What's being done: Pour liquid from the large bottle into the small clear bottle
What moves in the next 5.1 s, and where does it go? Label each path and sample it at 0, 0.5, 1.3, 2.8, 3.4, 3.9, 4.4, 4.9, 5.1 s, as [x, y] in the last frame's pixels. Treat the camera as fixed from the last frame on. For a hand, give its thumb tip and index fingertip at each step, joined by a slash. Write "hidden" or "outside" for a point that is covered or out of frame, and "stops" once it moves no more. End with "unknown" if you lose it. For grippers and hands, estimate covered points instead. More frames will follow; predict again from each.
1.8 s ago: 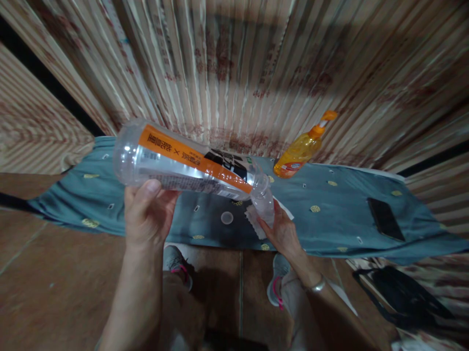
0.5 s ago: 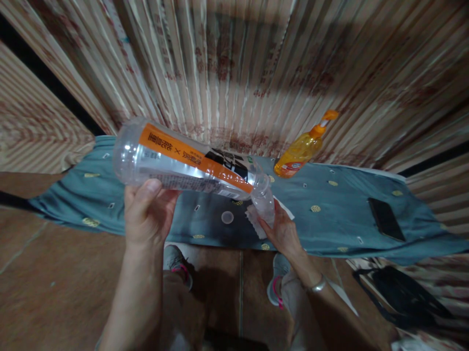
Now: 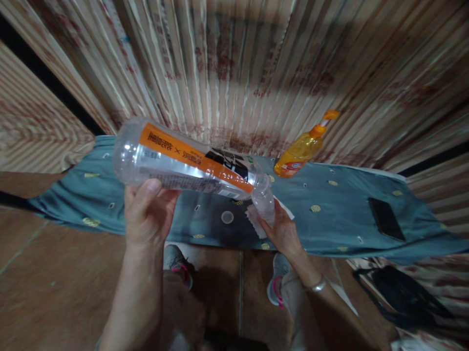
left hand: [165, 179]/[155, 157] [164, 178]/[153, 155] [166, 177]/[151, 152] [167, 172]/[147, 138] [166, 167]/[145, 130] [163, 167]/[151, 138] [163, 167]/[151, 139] [162, 167]/[159, 148] [163, 168]/[160, 157]

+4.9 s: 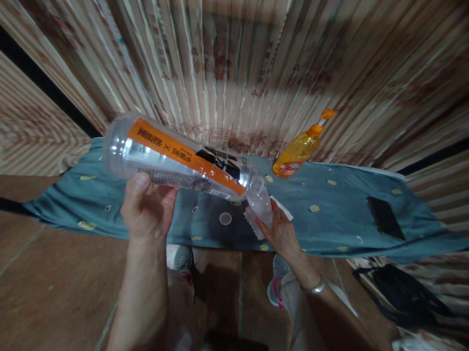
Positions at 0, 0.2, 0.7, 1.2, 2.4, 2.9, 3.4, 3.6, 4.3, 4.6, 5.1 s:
left hand: [154, 170]/[152, 150] [156, 171]/[153, 160] [154, 172]/[148, 156] [149, 173]/[149, 181] [153, 174]/[144, 169] [155, 175]/[144, 179] [153, 173]/[146, 179] [154, 172]/[147, 188] [152, 173]/[149, 188] [152, 173]/[148, 184] [152, 173]/[149, 190]

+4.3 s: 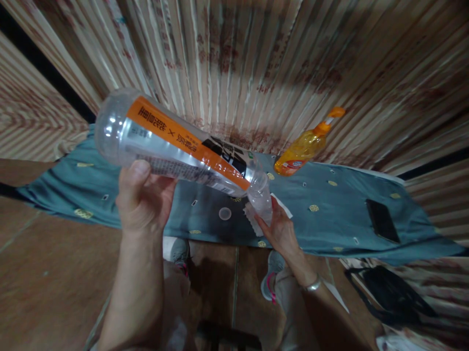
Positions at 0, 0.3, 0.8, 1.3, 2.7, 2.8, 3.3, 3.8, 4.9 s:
left hand: [154, 160]/[149, 176] [154, 160]/[148, 172] [154, 160]/[149, 178] [157, 160]/[149, 151] [157, 160]/[150, 149] [157, 160]/[150, 153] [156, 160]/[150, 171] [157, 160]/[148, 171] [156, 160]/[149, 141]

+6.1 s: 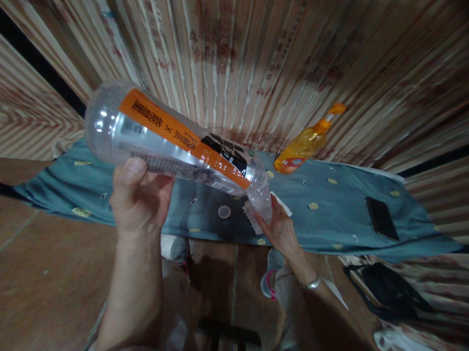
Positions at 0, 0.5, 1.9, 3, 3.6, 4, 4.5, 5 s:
left hand: [154, 159]/[143, 148] [153, 158]/[138, 135] [153, 158]/[147, 169] [151, 159]/[148, 182] [149, 160]/[148, 177] [151, 161]/[150, 178] [155, 159]/[142, 158] [151, 157]/[146, 145]

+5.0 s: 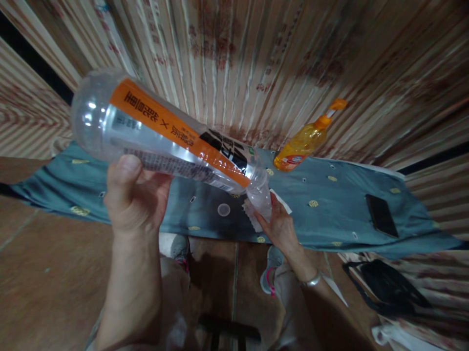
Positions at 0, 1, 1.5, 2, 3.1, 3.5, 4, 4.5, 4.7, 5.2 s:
left hand: [147, 153]/[142, 141] [145, 153]/[146, 168] [148, 154]/[145, 160] [146, 153]/[137, 163] [145, 157]/[128, 131] [152, 157]/[127, 102] [154, 155]/[112, 87] [147, 154]/[115, 94] [151, 155]/[124, 97] [147, 153]/[129, 107]

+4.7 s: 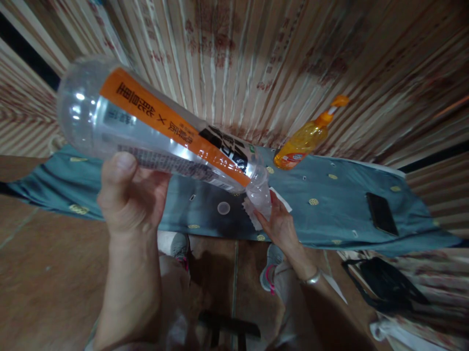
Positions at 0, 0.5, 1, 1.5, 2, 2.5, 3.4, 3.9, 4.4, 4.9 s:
left hand: [147, 151]/[119, 92] [144, 150]/[125, 102] [146, 150]/[119, 90] [147, 152]/[117, 90] [148, 157]/[93, 76] [141, 155]/[102, 89] [146, 153]/[90, 78] [136, 154]/[145, 136] [132, 153]/[143, 133] [137, 155]/[146, 137]

